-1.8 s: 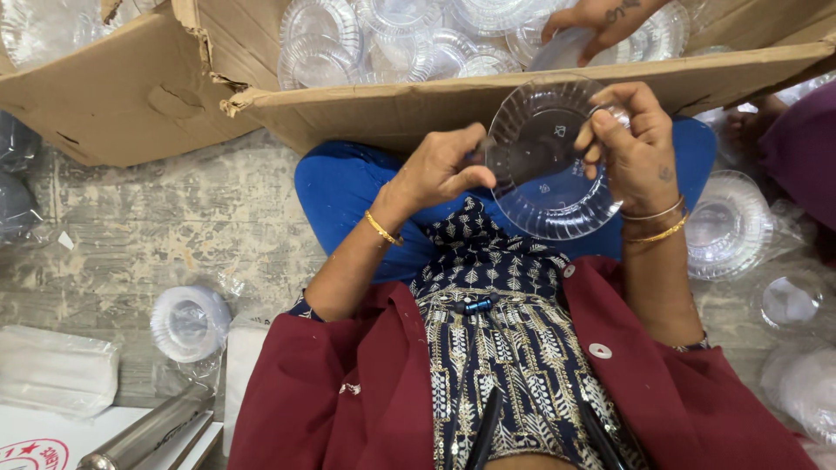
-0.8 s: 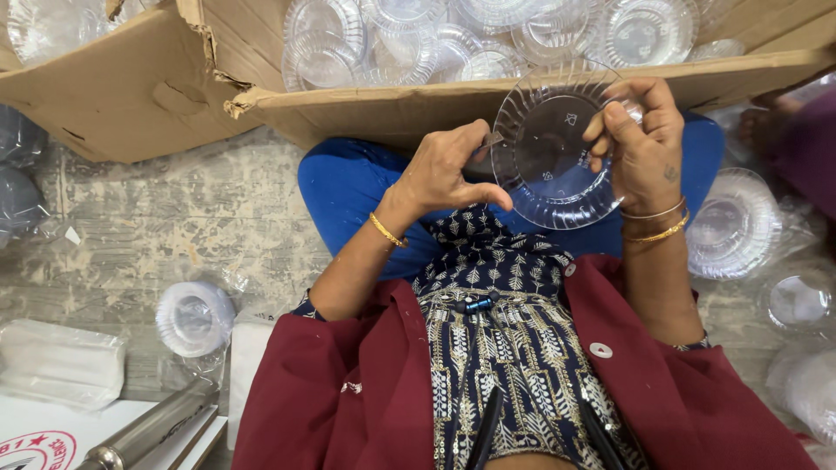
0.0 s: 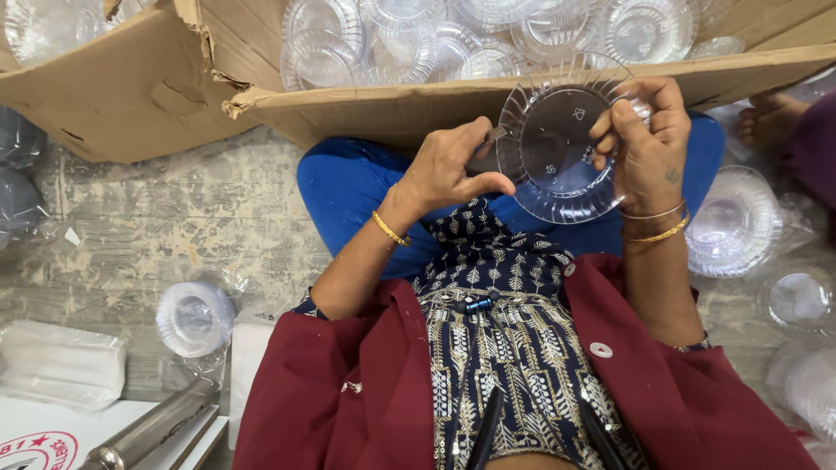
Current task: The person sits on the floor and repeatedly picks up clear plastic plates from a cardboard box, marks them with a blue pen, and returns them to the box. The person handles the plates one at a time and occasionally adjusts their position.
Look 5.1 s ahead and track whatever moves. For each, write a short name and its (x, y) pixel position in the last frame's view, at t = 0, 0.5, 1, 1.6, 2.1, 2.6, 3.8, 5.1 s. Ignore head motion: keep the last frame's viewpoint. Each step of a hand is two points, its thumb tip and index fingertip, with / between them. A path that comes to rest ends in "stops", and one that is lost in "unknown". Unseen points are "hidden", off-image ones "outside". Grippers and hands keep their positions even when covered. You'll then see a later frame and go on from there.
clear fluted plastic plate: (573, 138) (575, 129) (578, 130) (571, 141) (576, 165) (570, 184) stops
blue pen-like blade tool: (489, 141) (489, 134) (490, 167) (478, 148) (483, 146) (501, 156) (503, 171) (507, 158)
left hand: (512, 194)/(475, 153) (516, 192)/(482, 145) (515, 197)/(488, 171) (507, 146)/(506, 92) (519, 212)/(506, 129) (513, 232)/(495, 162) (510, 232)/(482, 177) (512, 231)/(489, 168)
right hand: (620, 100)/(625, 91) (626, 95)/(633, 92) (637, 92)/(646, 84) (629, 96)/(632, 87) (623, 113)/(621, 101) (600, 127)/(593, 113) (605, 134)/(597, 122) (591, 133)/(580, 123)

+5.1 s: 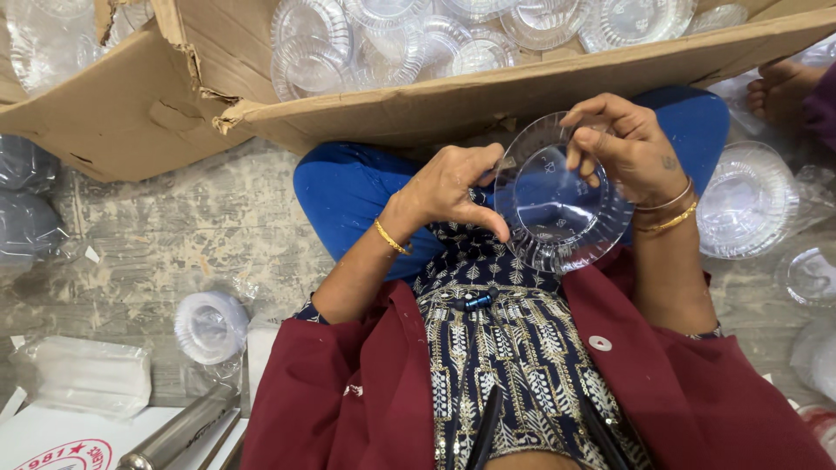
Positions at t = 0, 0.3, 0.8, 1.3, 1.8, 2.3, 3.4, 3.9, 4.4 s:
clear fluted plastic plate: (564, 192) (566, 206) (573, 190) (574, 194) (564, 211) (563, 210) (554, 213) (686, 163) (734, 214)
blue pen-like blade tool: (496, 168) (500, 184) (493, 183) (495, 196) (493, 176) (495, 181) (481, 201) (460, 205) (481, 209)
left hand: (504, 241)/(479, 178) (505, 252)/(484, 191) (506, 230)/(483, 185) (507, 226)/(485, 195) (500, 252)/(485, 182) (498, 253)/(473, 188) (493, 236)/(475, 201) (477, 229)/(459, 199) (504, 221)/(483, 213)
right hand: (582, 136)/(570, 125) (586, 146)/(576, 134) (600, 132)/(593, 119) (602, 132)/(595, 118) (584, 150)/(575, 136) (574, 150)/(563, 142) (574, 156)/(565, 145) (769, 139)/(766, 138) (794, 210)/(810, 205)

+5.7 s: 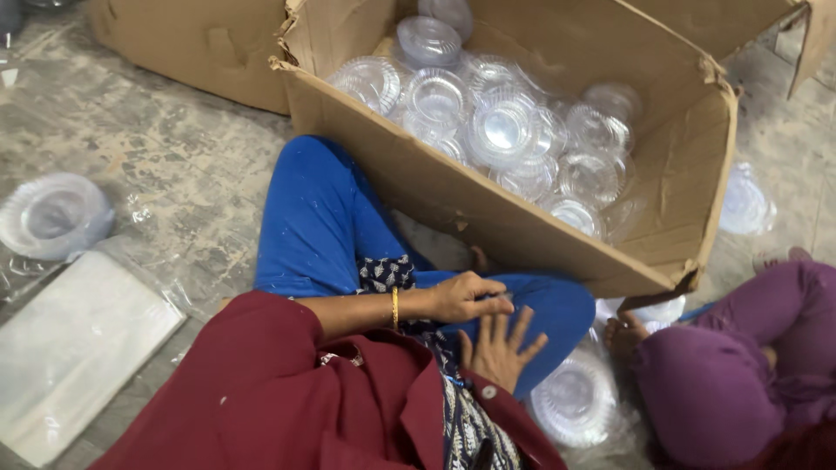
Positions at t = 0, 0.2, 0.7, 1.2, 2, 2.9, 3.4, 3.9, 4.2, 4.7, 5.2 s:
blue pen-like blade tool: hidden hidden hidden hidden (341, 131) (396, 31) (479, 35) (484, 17) (499, 23) (495, 23) hidden
clear fluted plastic plate: hidden hidden hidden hidden hidden (488, 59) (511, 66) (539, 27) (535, 67) (541, 59) (551, 69)
left hand: (506, 308)/(494, 308) (481, 299)/(470, 302) (371, 245)/(364, 260) (307, 203)/(302, 220) (359, 125)/(352, 146) (452, 29)/(448, 7) (508, 33)/(482, 39) (503, 23)/(507, 12) (512, 34)/(517, 25) (518, 25)/(506, 27) (512, 6)/(500, 36)
right hand: (463, 331)/(495, 304) (440, 337)/(456, 307) (408, 325)/(400, 305) (385, 304)/(380, 296) (478, 183)/(481, 157) (419, 150)/(426, 119) (501, 82)/(521, 91) (505, 59)/(531, 46) (558, 55)/(559, 57) (570, 44)/(564, 49) (580, 56)/(573, 65)

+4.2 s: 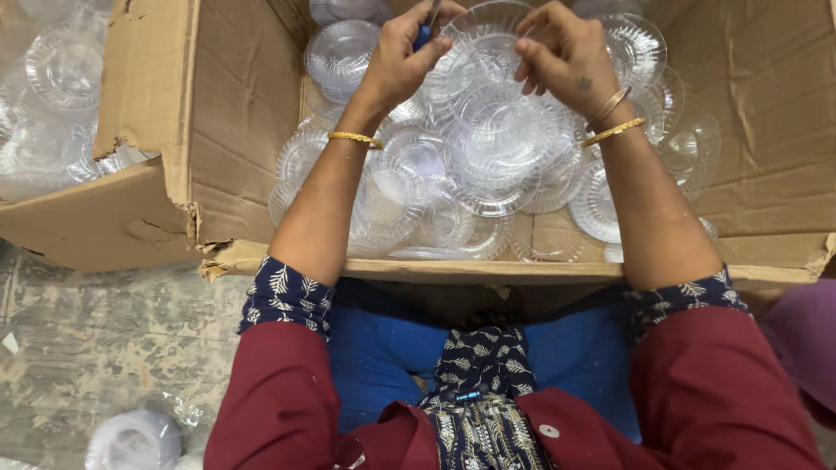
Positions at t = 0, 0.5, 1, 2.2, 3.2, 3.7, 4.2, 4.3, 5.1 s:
blue pen-like blade tool: (425, 33) (419, 36) hidden (492, 89) (486, 83) (495, 99) (495, 86) (496, 86) (490, 90)
clear fluted plastic plate: (503, 76) (507, 66) (527, 74) (564, 145) (570, 127) (579, 104) (568, 126) (570, 128) (562, 126)
left hand: (449, 37)/(449, 20) (451, 23)/(436, 32) (431, 8)/(434, 47) (503, 173)/(501, 85) (506, 158)/(487, 89) (515, 135)/(481, 106) (510, 159)/(482, 100) (509, 155)/(478, 102) (504, 170)/(487, 97)
right hand: (526, 37)/(527, 32) (538, 18)/(531, 26) (560, 26)/(553, 40) (546, 77)/(541, 90) (557, 64)/(557, 76) (573, 38)/(572, 51) (556, 63)/(555, 75) (556, 63)/(555, 75) (550, 63)/(549, 74)

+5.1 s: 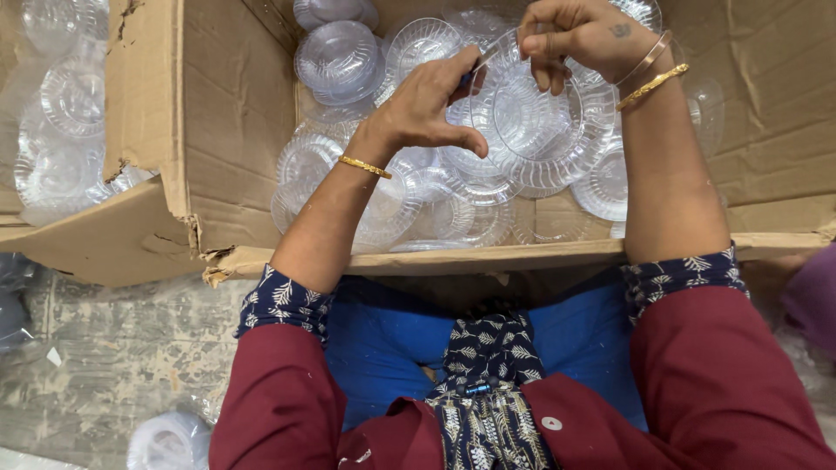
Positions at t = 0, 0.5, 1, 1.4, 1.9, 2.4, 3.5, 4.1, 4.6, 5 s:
blue pen-like blade tool: (468, 77) (463, 66) (469, 72) (472, 71) (454, 61) (470, 66) (466, 71) (461, 64) stops
clear fluted plastic plate: (543, 107) (552, 102) (549, 104) (551, 101) (549, 91) (546, 95) (548, 69) (541, 79) (549, 61) (540, 54)
left hand: (488, 157)/(467, 85) (490, 145)/(464, 80) (491, 150)/(464, 82) (490, 133)/(456, 91) (485, 131)/(452, 77) (489, 140)/(456, 84) (489, 111)/(454, 84) (490, 128)/(454, 77) (485, 99)/(448, 73) (485, 107)/(448, 78)
right hand: (527, 43)/(528, 54) (535, 42)/(536, 55) (533, 40)/(535, 54) (532, 36)/(534, 49) (536, 29)/(540, 40) (533, 31)/(536, 43) (548, 2)/(547, 14) (541, 10)/(539, 23) outside/(555, 2) outside

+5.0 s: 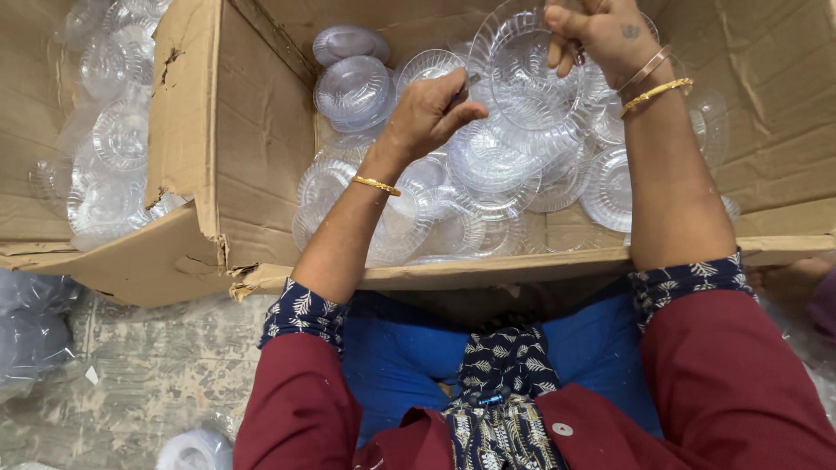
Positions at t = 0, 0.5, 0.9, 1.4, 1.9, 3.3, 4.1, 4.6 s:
blue pen-like blade tool: (464, 87) (455, 87) (443, 80) (448, 80) (427, 74) (450, 89) (464, 87) (450, 83)
clear fluted plastic plate: (538, 76) (537, 86) (535, 74) (533, 72) (521, 80) (540, 81) (541, 68) (535, 73)
left hand: (487, 126)/(452, 102) (488, 142)/(451, 99) (482, 125)/(446, 89) (483, 123)/(445, 93) (460, 73)/(449, 39) (479, 116)/(443, 95) (483, 107)/(450, 98) (483, 121)/(447, 94)

